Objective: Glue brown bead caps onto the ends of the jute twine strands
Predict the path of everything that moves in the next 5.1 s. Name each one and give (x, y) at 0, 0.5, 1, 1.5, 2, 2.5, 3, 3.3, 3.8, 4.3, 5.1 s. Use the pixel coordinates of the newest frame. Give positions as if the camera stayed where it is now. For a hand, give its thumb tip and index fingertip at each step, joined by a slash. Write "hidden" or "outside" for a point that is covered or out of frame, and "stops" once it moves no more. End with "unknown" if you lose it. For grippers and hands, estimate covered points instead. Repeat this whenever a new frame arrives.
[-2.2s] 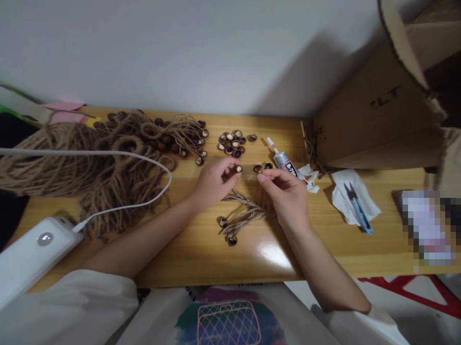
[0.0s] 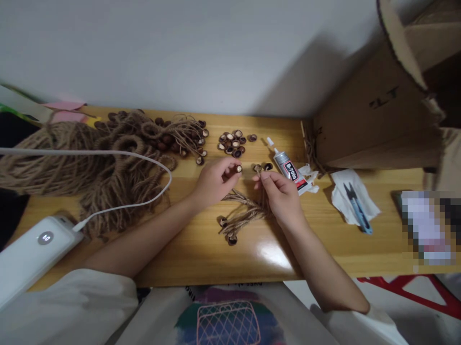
looped jute twine tassel with bead caps: (254, 210) (254, 210) (253, 210) (253, 211) (253, 210) (255, 210) (256, 211) (256, 212) (253, 211) (245, 240) (249, 234)
right hand: (260, 171)/(254, 183) (261, 171)/(257, 179) (257, 175)/(257, 181) (256, 178)/(254, 182) (256, 177)/(253, 178) (255, 175)/(252, 177) (258, 171)/(258, 173) (255, 172)/(256, 175) (247, 180)/(250, 180) (231, 226)/(232, 226) (237, 205)/(234, 210)

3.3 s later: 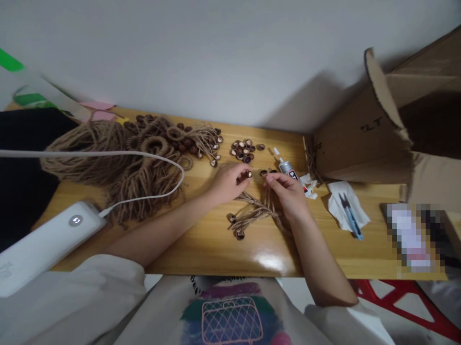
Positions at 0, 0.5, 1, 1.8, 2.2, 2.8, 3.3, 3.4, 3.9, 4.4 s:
looped jute twine tassel with bead caps: (264, 211) (260, 210) (254, 234) (258, 229) (260, 227) (261, 225) (263, 225) (263, 224) (266, 223) (265, 221)
left hand: (248, 178)/(252, 173) (248, 177)/(251, 171) (245, 171)/(248, 164) (245, 174)/(249, 167) (245, 174)/(250, 168) (249, 174)/(249, 168) (248, 176)/(250, 170) (248, 176)/(250, 170) (249, 182)/(252, 179) (249, 184)/(252, 180)
right hand: (265, 176)/(264, 179) (257, 183)/(258, 184) (242, 221)/(241, 222) (248, 203)/(244, 208) (256, 198)/(252, 200) (255, 194)/(251, 193) (257, 190)/(254, 192) (258, 190)/(254, 193) (260, 191)/(262, 197) (262, 189)/(266, 197)

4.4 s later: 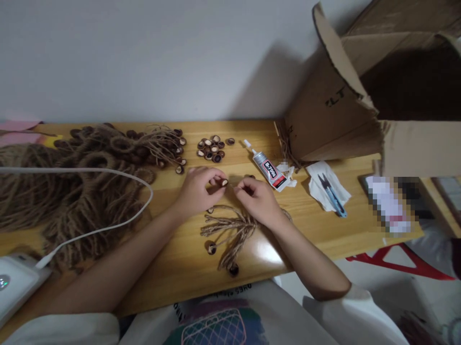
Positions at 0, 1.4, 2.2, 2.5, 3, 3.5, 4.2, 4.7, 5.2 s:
left hand: (222, 186)/(225, 181) (223, 183)/(229, 176) (221, 184)/(229, 179) (224, 185)/(231, 181) (225, 187)/(234, 183) stops

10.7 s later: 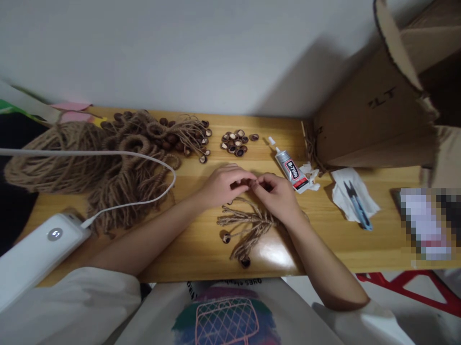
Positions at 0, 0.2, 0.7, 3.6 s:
right hand: (252, 183)/(253, 189) (253, 183)/(253, 189) (252, 183)/(253, 189) (269, 159)/(256, 147)

